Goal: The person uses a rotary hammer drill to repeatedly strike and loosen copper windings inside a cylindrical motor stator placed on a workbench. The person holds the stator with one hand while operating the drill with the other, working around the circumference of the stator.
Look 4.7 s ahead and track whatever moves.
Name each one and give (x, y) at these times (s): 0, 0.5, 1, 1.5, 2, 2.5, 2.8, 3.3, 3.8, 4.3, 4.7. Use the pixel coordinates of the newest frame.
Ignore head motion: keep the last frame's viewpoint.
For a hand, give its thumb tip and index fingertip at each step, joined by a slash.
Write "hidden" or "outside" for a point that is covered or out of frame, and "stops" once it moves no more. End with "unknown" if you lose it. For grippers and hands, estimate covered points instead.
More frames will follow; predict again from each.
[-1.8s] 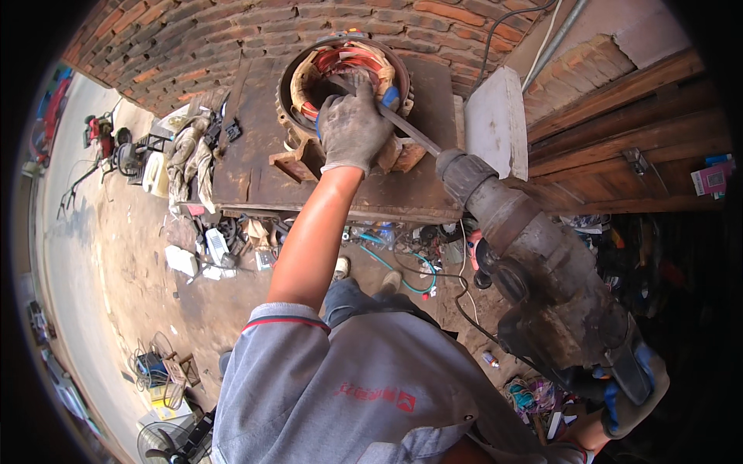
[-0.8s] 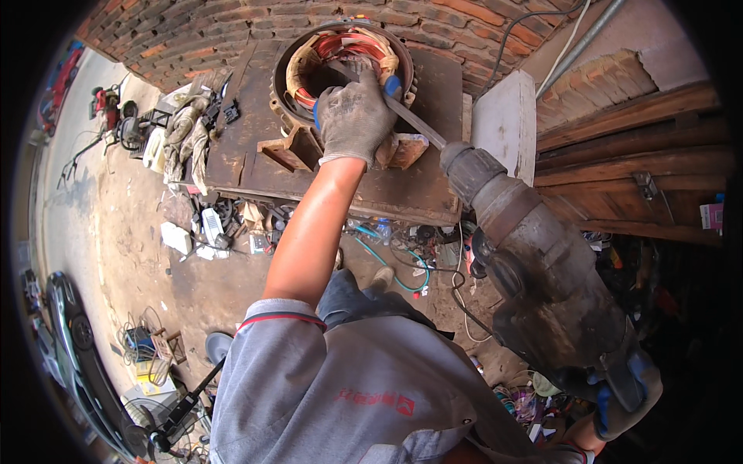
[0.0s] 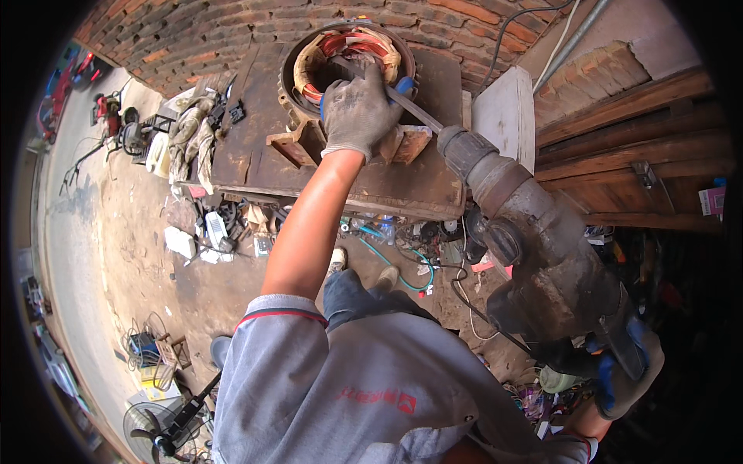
rotary hammer drill: (539, 238) (544, 246) (514, 284) (447, 318) (428, 337) (423, 335) (422, 336) (421, 332) (413, 322) (421, 311) (429, 321)
left hand: (403, 93)/(377, 73) (288, 108)/(291, 122) (241, 66)/(258, 86) (372, 109)/(361, 72) (368, 98)/(353, 79) (361, 97)/(353, 74) (356, 99)/(350, 78) (354, 96)/(351, 68) (356, 95)/(349, 70) (360, 93)/(350, 76) (366, 98)/(343, 84)
right hand: (610, 358)/(631, 332) (611, 380)/(649, 355) (567, 450)/(607, 436) outside outside outside outside outside outside outside outside

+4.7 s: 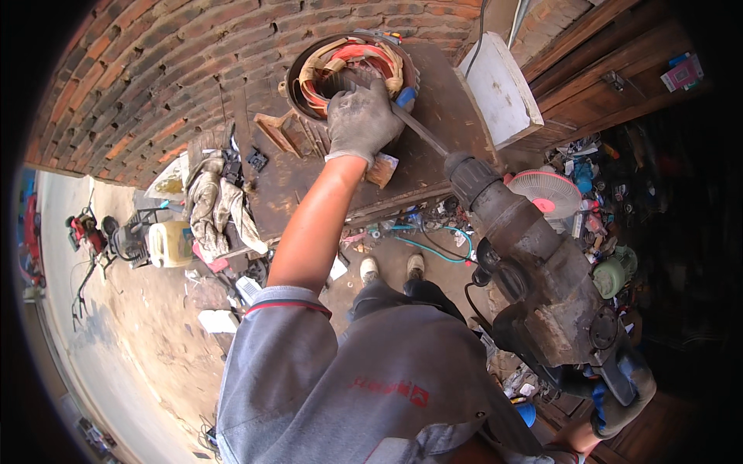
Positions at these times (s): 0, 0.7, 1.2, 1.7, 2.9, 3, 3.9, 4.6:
rotary hammer drill: (539, 258) (564, 277) (548, 271) (533, 254) (535, 241) (537, 239) (535, 234) (549, 223)
left hand: (409, 101)/(376, 95) (332, 82)/(325, 76) (383, 126)/(362, 79) (400, 108)/(375, 84) (403, 96)/(373, 83) (404, 96)/(374, 82) (400, 99)/(371, 84) (405, 93)/(372, 84)
right hand: (607, 387)/(633, 365) (652, 384)/(665, 366) (629, 378)/(650, 359) (606, 372)/(628, 351) (630, 355)/(637, 332) (631, 353)/(636, 332) (617, 342)/(629, 327) (629, 335)/(641, 323)

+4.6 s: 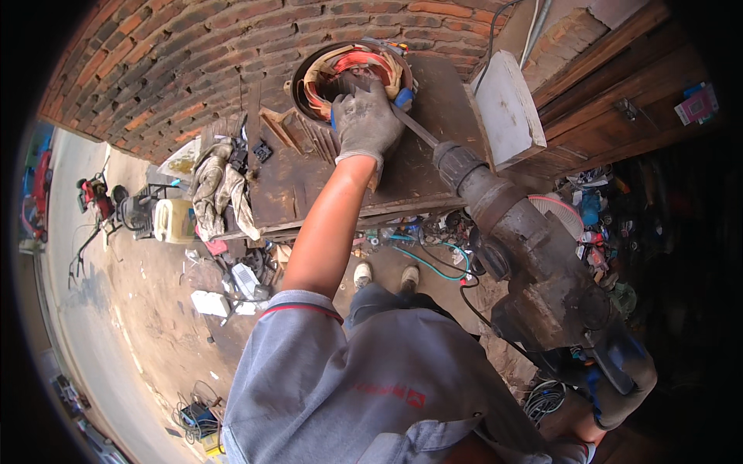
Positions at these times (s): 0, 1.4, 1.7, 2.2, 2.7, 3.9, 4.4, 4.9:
rotary hammer drill: (534, 246) (537, 229) (536, 229) (530, 225) (544, 233) (556, 215) (553, 212) (548, 211)
right hand: (605, 372)/(619, 362) (630, 339)/(635, 333) (625, 339)/(634, 328) (610, 336)/(623, 319) (626, 342)/(635, 322) (650, 307)/(659, 280) (658, 308)/(664, 274) (648, 306)/(656, 274)

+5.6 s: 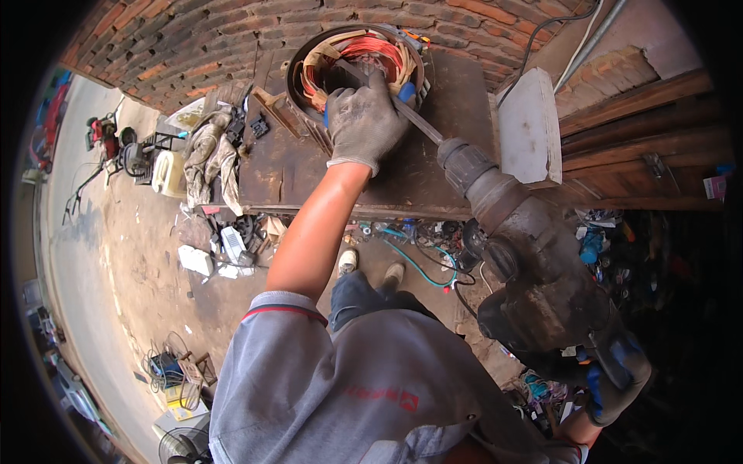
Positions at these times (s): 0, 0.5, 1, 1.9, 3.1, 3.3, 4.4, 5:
rotary hammer drill: (531, 244) (530, 257) (506, 294) (454, 336) (455, 342) (446, 342) (452, 338) (465, 320)
motor stator with copper windings: (355, 85) (352, 92) (335, 95) (307, 98) stops
left hand: (409, 95)/(377, 82) (387, 152)/(346, 109) (332, 166)/(320, 111) (371, 114)/(352, 96) (359, 114)/(345, 101) (361, 115)/(347, 98) (365, 116)/(344, 93) (363, 111)/(341, 97)
right hand: (598, 372)/(620, 342) (589, 373)/(606, 360) (544, 434)/(576, 422) outside outside outside outside outside

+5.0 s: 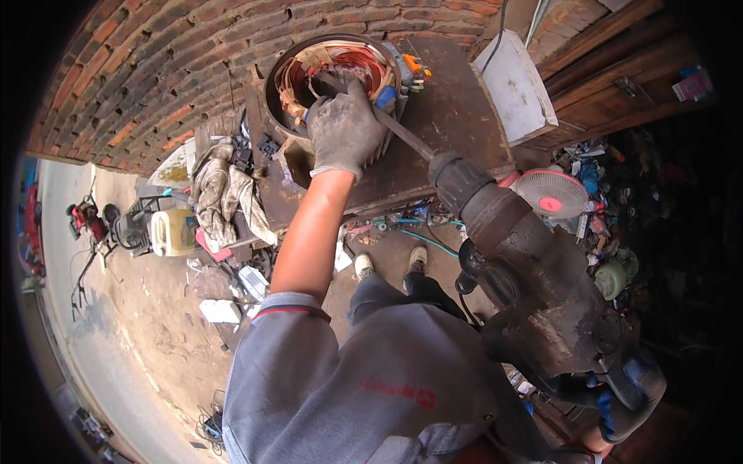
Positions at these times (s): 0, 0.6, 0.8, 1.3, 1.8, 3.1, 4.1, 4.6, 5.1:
rotary hammer drill: (531, 262) (533, 254) (530, 255) (518, 253) (544, 245) (565, 239) (554, 239) (544, 233) (548, 212)
left hand: (387, 100)/(358, 92) (388, 96)/(356, 91) (386, 98)/(354, 87) (378, 100)/(360, 83) (458, 139)/(455, 107) (312, 85)/(304, 79) (380, 115)/(348, 83) (369, 104)/(342, 83) (369, 97)/(346, 85)
right hand: (614, 390)/(633, 363) (617, 371)/(631, 349) (613, 370)/(626, 347) (591, 380)/(609, 359) (622, 366)/(637, 342) (669, 335)/(677, 311) (664, 337)/(666, 326) (663, 313)/(666, 301) (663, 286)/(668, 269)

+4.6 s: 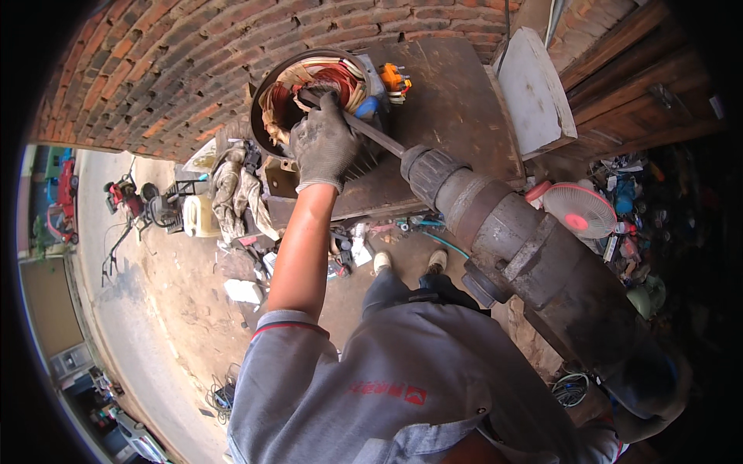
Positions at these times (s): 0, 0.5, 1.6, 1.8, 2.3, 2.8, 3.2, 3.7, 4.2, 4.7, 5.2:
rotary hammer drill: (540, 262) (550, 238) (574, 229) (571, 228) (556, 226) (541, 223) (562, 233) (568, 217) (569, 205) (560, 208) (549, 204)
left hand: (355, 116)/(329, 96) (354, 110)/(332, 98) (366, 107)/(342, 99) (354, 110)/(344, 105) (364, 106)/(342, 104) (366, 104)/(341, 94) (375, 104)/(342, 95) (363, 102)/(338, 104) (364, 102)/(339, 104) (366, 104)/(337, 101) (364, 104)/(336, 99)
right hand: (654, 383)/(662, 370) (664, 350)/(676, 330) (669, 327)/(678, 304) (665, 328)/(673, 306) (655, 331)/(660, 309) (628, 335)/(633, 315) (645, 348)/(652, 332) (669, 328)/(678, 309) (683, 304)/(687, 278) (671, 299)/(673, 284) (661, 295)/(666, 277)

